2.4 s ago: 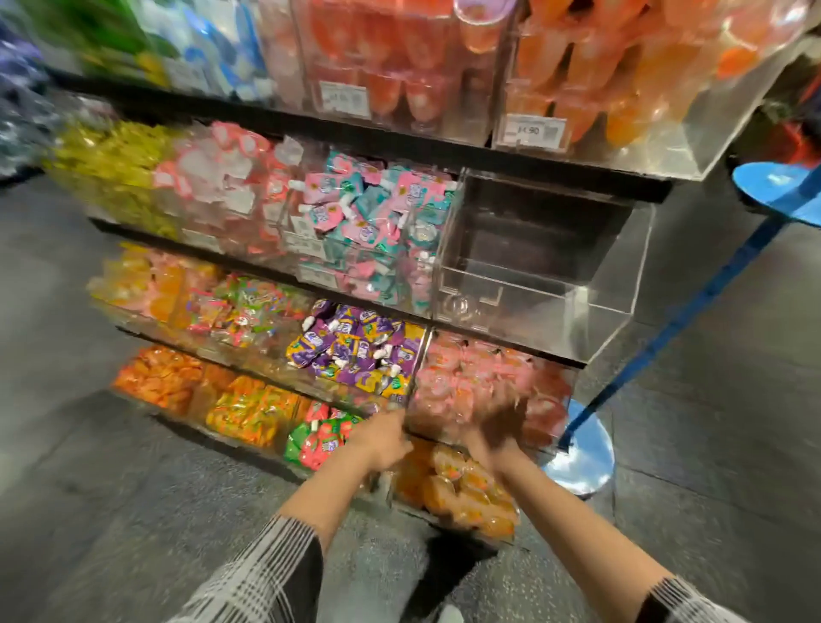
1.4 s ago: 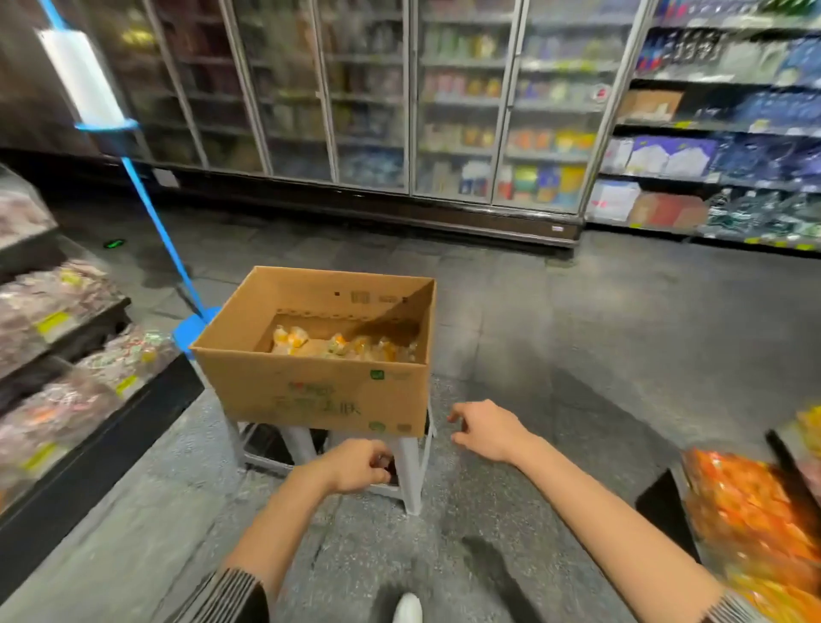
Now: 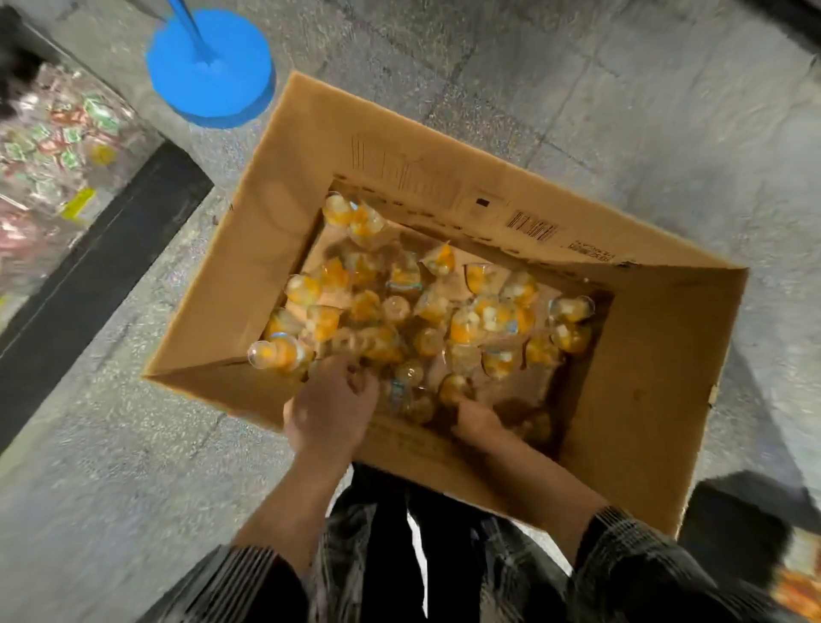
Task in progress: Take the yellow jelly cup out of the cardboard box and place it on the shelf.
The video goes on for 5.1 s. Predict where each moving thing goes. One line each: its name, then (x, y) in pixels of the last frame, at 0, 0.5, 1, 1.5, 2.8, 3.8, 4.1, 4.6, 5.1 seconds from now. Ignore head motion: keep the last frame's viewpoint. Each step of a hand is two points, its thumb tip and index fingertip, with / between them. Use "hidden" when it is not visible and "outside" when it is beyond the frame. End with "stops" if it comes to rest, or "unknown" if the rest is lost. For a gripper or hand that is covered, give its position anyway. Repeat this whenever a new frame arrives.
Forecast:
yellow jelly cup with blue label: (455, 389) (454, 390) (403, 381) (384, 377) outside hidden hidden hidden hidden
yellow jelly cup with blue label: (462, 356) (462, 356) (462, 356) (457, 358) outside hidden hidden hidden outside
left hand: (368, 364)/(357, 374) (377, 370)/(360, 377) (412, 404)/(386, 342) (397, 395)/(371, 335) outside unknown
right hand: (451, 424)/(451, 411) (459, 401)/(446, 375) (416, 370)/(410, 357) (453, 369)/(460, 349) outside unknown

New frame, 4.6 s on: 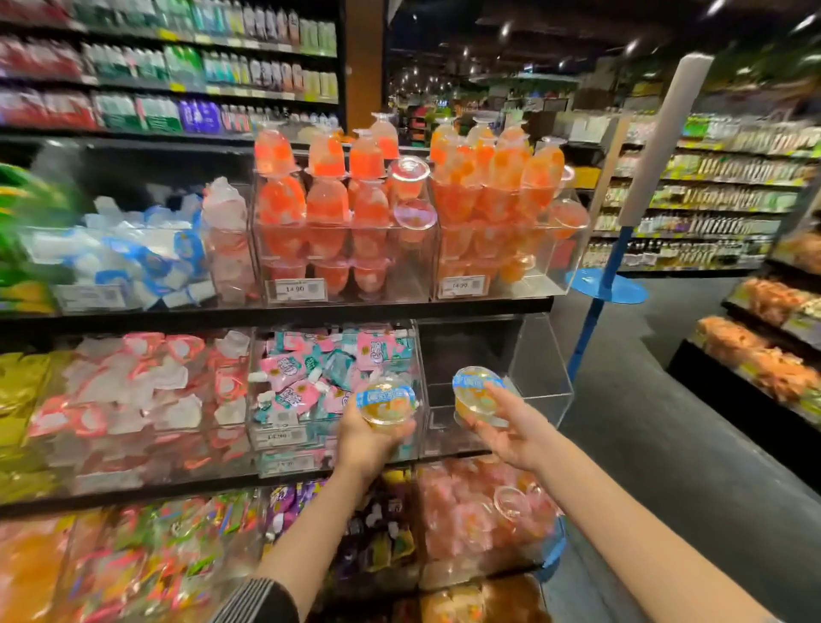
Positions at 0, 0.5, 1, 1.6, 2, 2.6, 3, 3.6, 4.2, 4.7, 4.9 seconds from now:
yellow jelly cup with blue label: (387, 405) (395, 353) (402, 364) (410, 361) (431, 361) (453, 373) (450, 378) (469, 368) hidden hidden hidden
yellow jelly cup with blue label: (477, 394) (448, 374) (420, 380) (426, 375) (427, 376) (427, 377) (427, 377) (427, 377) hidden hidden hidden
left hand: (412, 436)/(389, 399) (414, 357)/(412, 359) (425, 371)/(388, 354) (426, 369)/(392, 350) (446, 377)/(413, 342) (425, 360)/(407, 340) (426, 366)/(403, 345) (404, 406)/(402, 383) unknown
right hand: (479, 387)/(466, 397) (457, 372)/(450, 375) (424, 375)/(420, 380) (434, 354)/(434, 368) (435, 351)/(424, 357) (456, 373)/(453, 373) (450, 375)/(454, 379) (453, 372)/(449, 381) unknown

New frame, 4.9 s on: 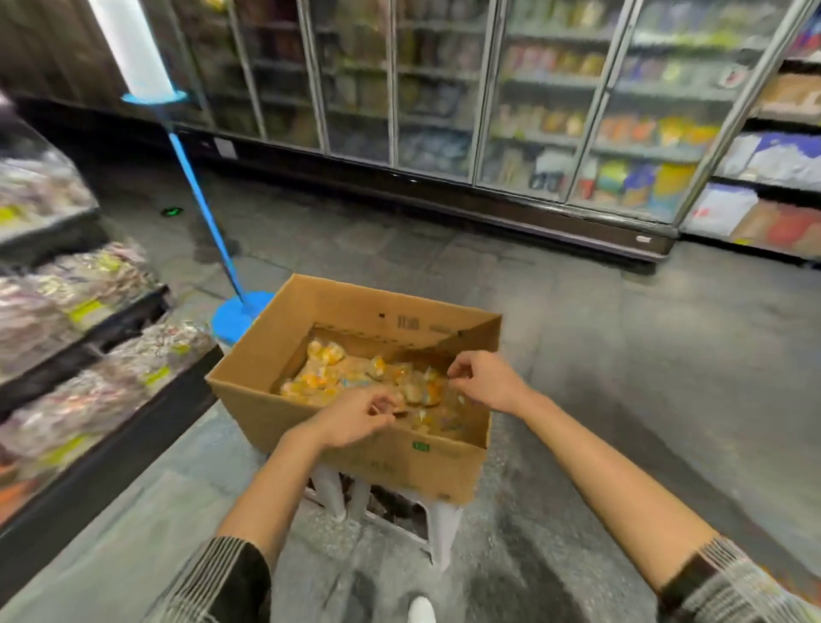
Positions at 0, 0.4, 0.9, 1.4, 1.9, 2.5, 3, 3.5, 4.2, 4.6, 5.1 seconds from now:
yellow jelly cup with blue label: hidden hidden (336, 407) (328, 405) (314, 392) (313, 386) (336, 347) (478, 272) hidden hidden hidden
yellow jelly cup with blue label: hidden hidden hidden (351, 389) (351, 389) (361, 407) (382, 357) (530, 299) hidden hidden hidden
left hand: (393, 416)/(400, 406) (301, 378)/(303, 367) (298, 385)/(302, 378) (301, 391)/(306, 374) (313, 395)/(324, 373) (314, 402)/(315, 380) (344, 366)/(338, 349) (497, 308)/(491, 278) unknown
right hand: (449, 381)/(448, 379) (397, 366)/(393, 368) (340, 407)/(349, 404) (328, 402)/(330, 397) (328, 388)/(312, 396) (370, 415)/(363, 407) (395, 364)/(397, 366) (513, 304)/(550, 309) unknown

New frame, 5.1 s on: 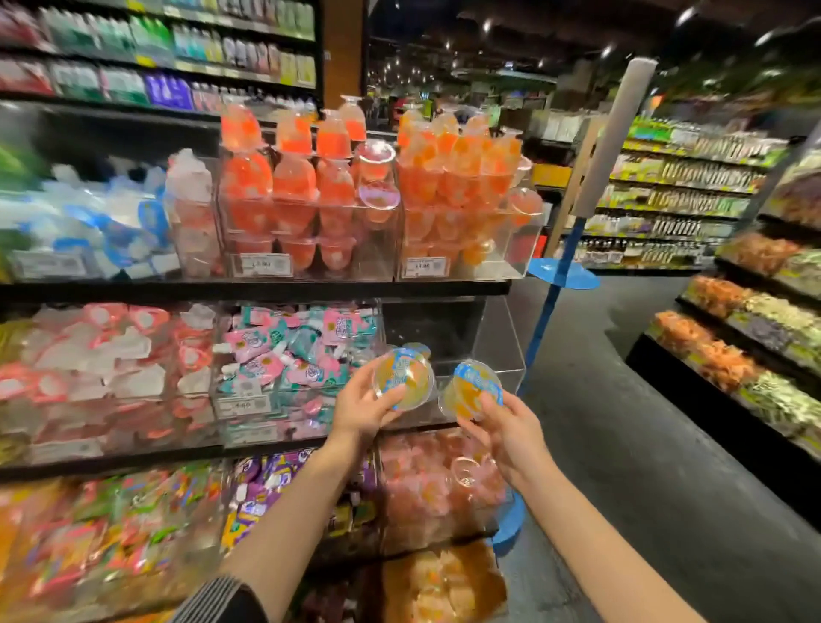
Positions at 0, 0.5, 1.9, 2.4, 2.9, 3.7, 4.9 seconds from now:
yellow jelly cup with blue label: (403, 379) (440, 330) (441, 337) (477, 343) (469, 349) (493, 342) hidden
yellow jelly cup with blue label: (471, 390) (475, 337) (445, 350) (445, 350) (445, 350) (445, 350) hidden
left hand: (403, 389)/(394, 360) (438, 331)/(425, 331) (431, 337)/(423, 332) (427, 339)/(426, 336) (433, 343)/(427, 338) (378, 456)/(385, 452) unknown
right hand: (478, 398)/(473, 390) (473, 339)/(473, 342) (434, 348)/(431, 350) (517, 344)/(493, 360) (473, 347)/(475, 363) (416, 354)/(412, 357) unknown

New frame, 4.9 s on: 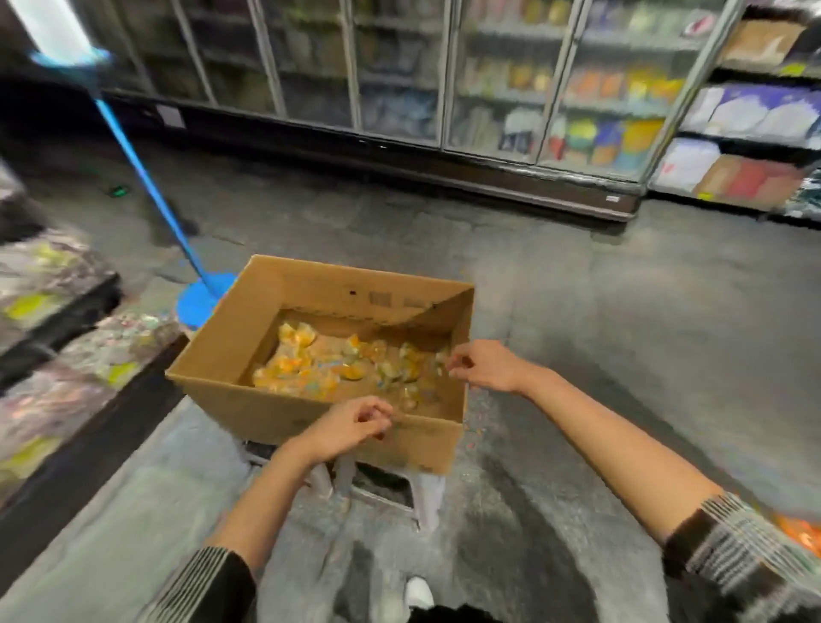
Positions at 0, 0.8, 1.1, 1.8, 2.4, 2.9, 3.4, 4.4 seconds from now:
yellow jelly cup with blue label: hidden (240, 375) (233, 375) (248, 347) (240, 333) (242, 347) (242, 328) (612, 210)
yellow jelly cup with blue label: hidden hidden hidden hidden (284, 390) (286, 399) (292, 368) (701, 277)
left hand: (390, 420)/(397, 416) (238, 354)/(247, 345) (231, 348)/(236, 340) (251, 368)/(253, 350) (252, 372)/(245, 345) (250, 380)/(247, 356) (270, 356)/(251, 342) (636, 314)/(671, 223)
right hand: (451, 374)/(450, 372) (322, 389)/(317, 389) (259, 397)/(252, 386) (262, 371)/(262, 359) (286, 373)/(288, 382) (281, 404)/(290, 389) (301, 364)/(307, 360) (686, 269)/(687, 278)

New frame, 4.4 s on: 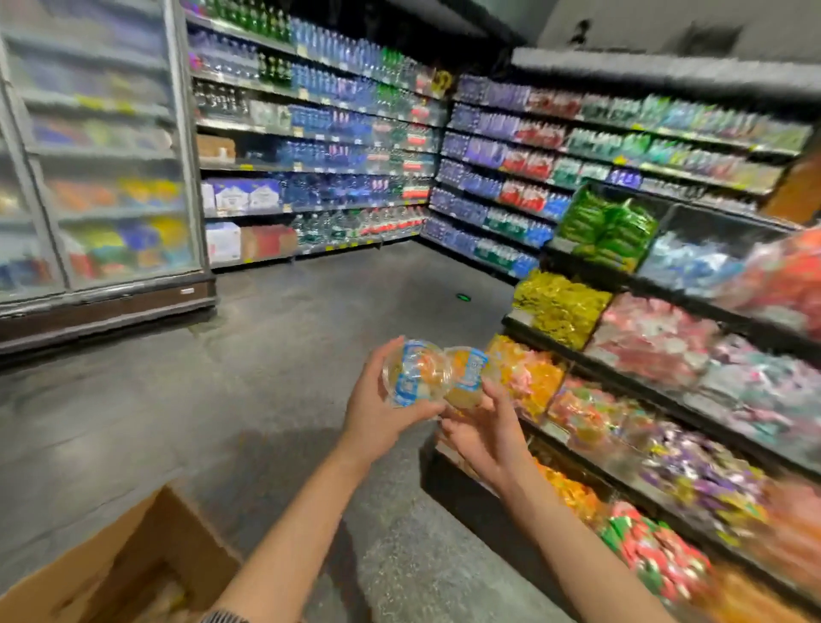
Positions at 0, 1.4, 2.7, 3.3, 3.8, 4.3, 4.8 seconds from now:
yellow jelly cup with blue label: (417, 374) outside outside outside outside outside outside
yellow jelly cup with blue label: (467, 376) outside outside outside stops
left hand: (439, 415)/(411, 347) outside outside outside outside outside outside
right hand: (465, 379)/(435, 371) outside outside outside outside outside outside

